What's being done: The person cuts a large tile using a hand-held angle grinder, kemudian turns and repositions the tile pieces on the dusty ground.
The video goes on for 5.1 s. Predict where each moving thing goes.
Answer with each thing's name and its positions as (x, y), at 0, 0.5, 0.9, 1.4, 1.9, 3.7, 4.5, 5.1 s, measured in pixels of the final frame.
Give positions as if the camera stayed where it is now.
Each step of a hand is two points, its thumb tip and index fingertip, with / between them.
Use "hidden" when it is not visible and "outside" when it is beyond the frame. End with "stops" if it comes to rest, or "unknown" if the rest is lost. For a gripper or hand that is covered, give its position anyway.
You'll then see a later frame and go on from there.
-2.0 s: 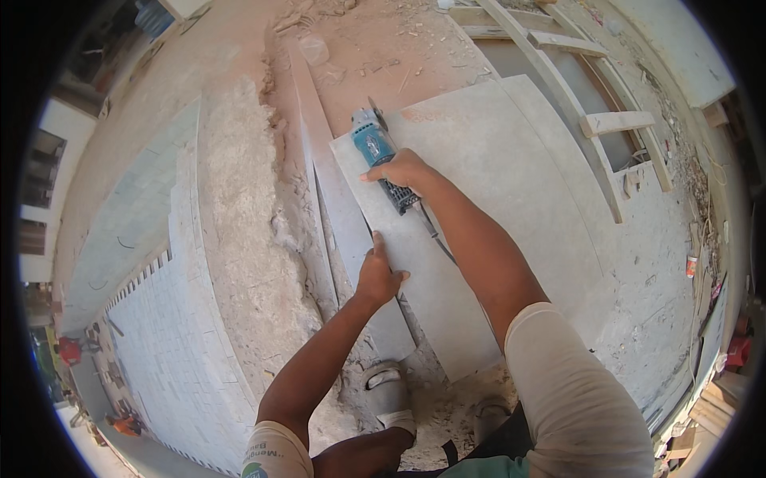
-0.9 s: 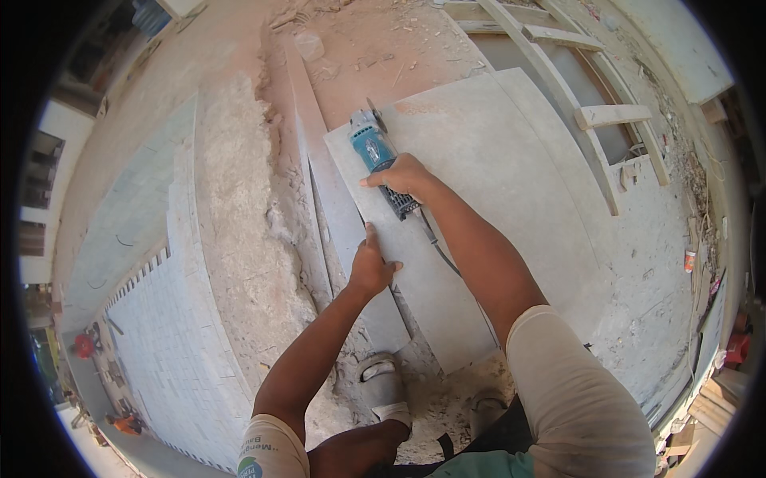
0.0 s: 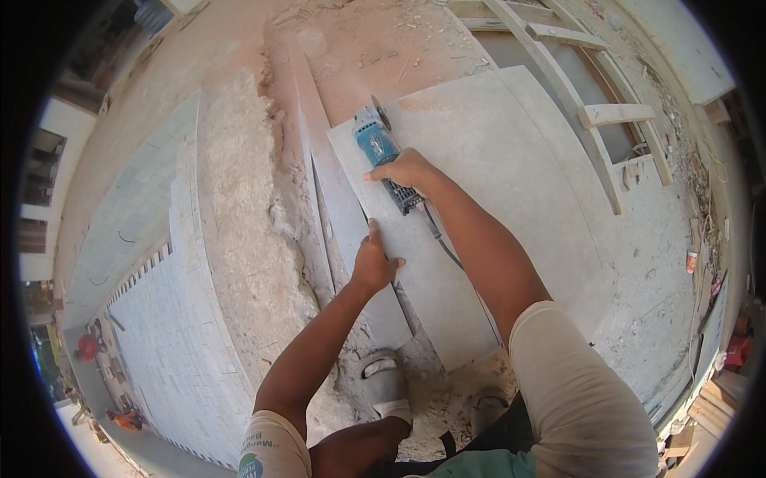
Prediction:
blue corded angle grinder: (381, 152) (384, 162) (385, 160) (384, 160) (387, 169) (394, 179) (399, 184) (399, 184)
right hand: (370, 180)/(394, 171) (374, 194)/(395, 188) (374, 193)/(396, 187) (374, 191)/(398, 185) (379, 204)/(410, 182) (385, 214)/(402, 206) (389, 221)/(405, 207) (391, 221)/(408, 206)

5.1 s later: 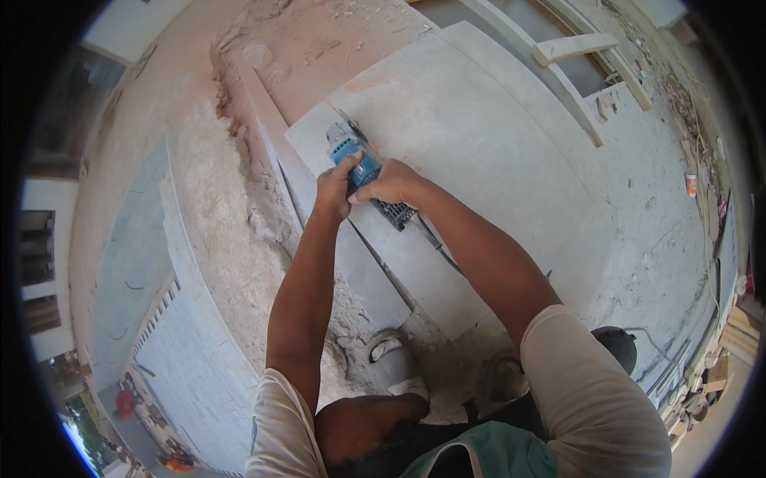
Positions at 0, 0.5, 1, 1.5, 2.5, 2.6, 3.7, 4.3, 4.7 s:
blue corded angle grinder: (361, 165) (365, 169) (368, 174) (370, 176) (376, 183) (376, 185) (386, 195) (388, 199) (394, 206)
left hand: (356, 155)/(359, 162) (360, 159)/(362, 166) (362, 162)/(365, 170) (365, 164)/(367, 172) (371, 172)/(373, 176) (373, 173)/(374, 181) (381, 183)/(382, 185) (384, 186)/(385, 191) (389, 193)/(389, 199)
right hand: (359, 202)/(376, 184) (364, 207)/(376, 175) (366, 211)/(381, 167) (367, 213)/(383, 164) (374, 221)/(397, 175) (375, 224)/(396, 192) (384, 235)/(404, 216) (387, 239)/(406, 216) (393, 248)/(411, 219)

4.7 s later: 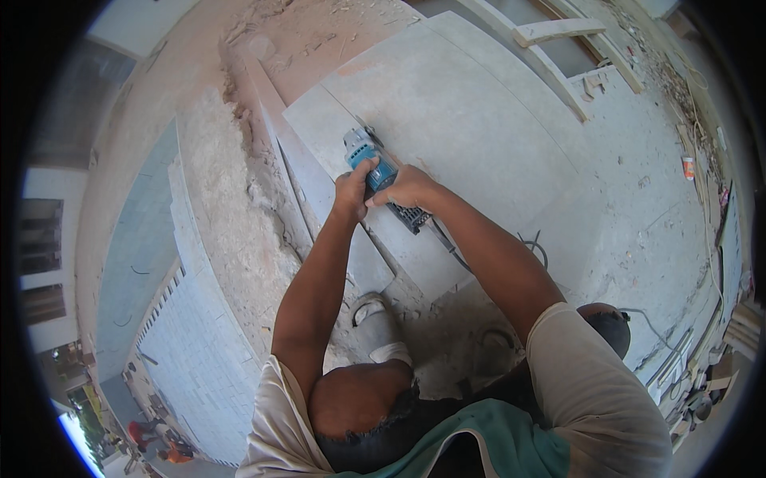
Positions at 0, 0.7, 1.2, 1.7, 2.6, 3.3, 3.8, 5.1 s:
blue corded angle grinder: (378, 172) (383, 176) (387, 181) (388, 180) (416, 159) (386, 194) (388, 189) (391, 189)
left hand: (373, 159)/(376, 168) (377, 163)/(379, 171) (382, 169)/(383, 176) (383, 167)/(384, 172) (411, 142)/(406, 142) (369, 176)/(381, 180) (374, 174)/(380, 177) (379, 172)/(383, 182)
right hand: (374, 207)/(395, 186) (379, 210)/(399, 194) (383, 218)/(403, 198) (385, 219)/(406, 199) (414, 215)/(435, 183) (385, 233)/(404, 214) (389, 229)/(406, 210) (389, 227)/(408, 214)

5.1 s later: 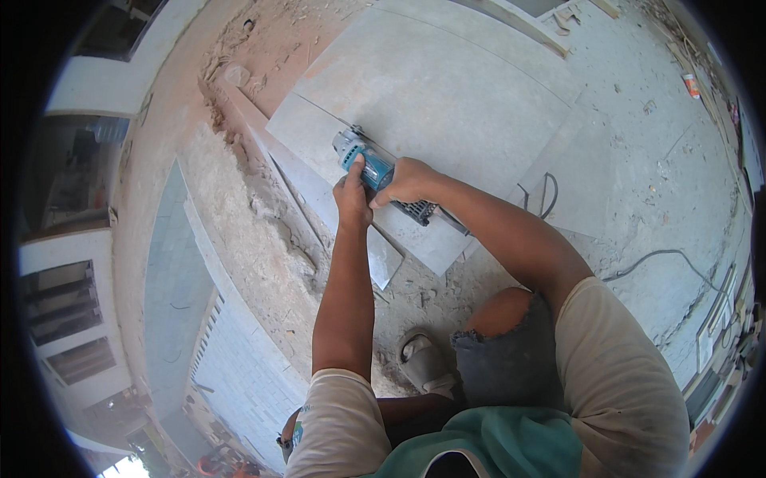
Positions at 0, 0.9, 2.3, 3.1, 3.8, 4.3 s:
blue corded angle grinder: (376, 171) (376, 172) (389, 180) (396, 185) (402, 189) (402, 189)
left hand: (358, 157)/(368, 166) (359, 158)/(370, 167) (370, 164)/(382, 174) (377, 169)/(386, 176) (383, 174)/(394, 182) (385, 174)/(395, 184)
right hand: (381, 208)/(401, 192) (380, 209)/(402, 190) (394, 216)/(415, 197) (400, 223)/(421, 199) (406, 228)/(427, 203) (409, 227)/(428, 204)

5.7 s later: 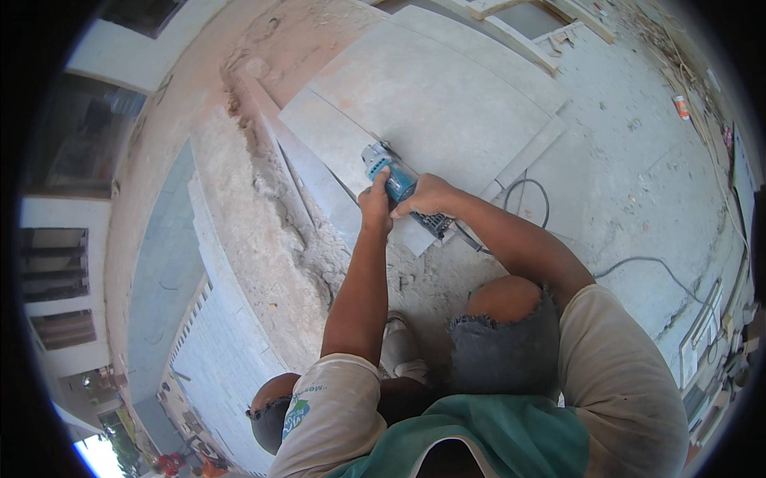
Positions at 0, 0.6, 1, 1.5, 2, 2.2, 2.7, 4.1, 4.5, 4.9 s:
blue corded angle grinder: (399, 184) (401, 188) (402, 187) (407, 191) (408, 192) (410, 194) (413, 199) (421, 204) (426, 208) (426, 208)
left hand: (384, 168)/(391, 179) (387, 171)/(395, 182) (389, 172)/(394, 181) (393, 176)/(400, 185) (394, 176)/(402, 187) (394, 176)/(402, 187) (399, 181)/(405, 191) (406, 187)/(413, 197) (411, 192)/(416, 199) (411, 191)/(417, 202)
right hand: (398, 218)/(419, 202) (403, 220)/(422, 206) (404, 220)/(421, 208) (409, 226)/(428, 212) (410, 225)/(425, 213) (410, 226)/(427, 213) (413, 233)/(433, 216) (424, 236)/(440, 224) (428, 242)/(443, 228) (429, 242)/(445, 228)

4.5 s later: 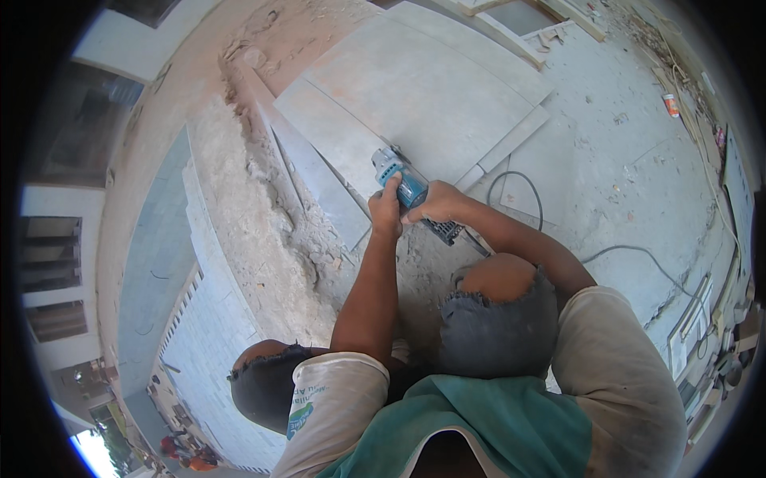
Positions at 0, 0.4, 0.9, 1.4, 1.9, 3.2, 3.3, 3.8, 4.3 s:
blue corded angle grinder: (410, 190) (411, 190) (412, 193) (415, 195) (419, 199) (425, 204) (424, 205) (429, 209) (430, 210)
left hand: (396, 174)/(401, 182) (396, 173)/(403, 185) (397, 177)/(403, 186) (400, 178)/(406, 188) (404, 183)/(409, 191) (412, 187)/(412, 198) (411, 188)/(409, 198) (415, 193)/(410, 200) (417, 194)/(410, 201)
right hand: (412, 222)/(427, 210) (412, 222)/(429, 210) (413, 225)/(429, 215) (416, 227)/(432, 218) (420, 231)/(434, 222) (425, 237)/(437, 227) (424, 238)/(437, 227) (429, 244)/(444, 232) (430, 245)/(446, 234)

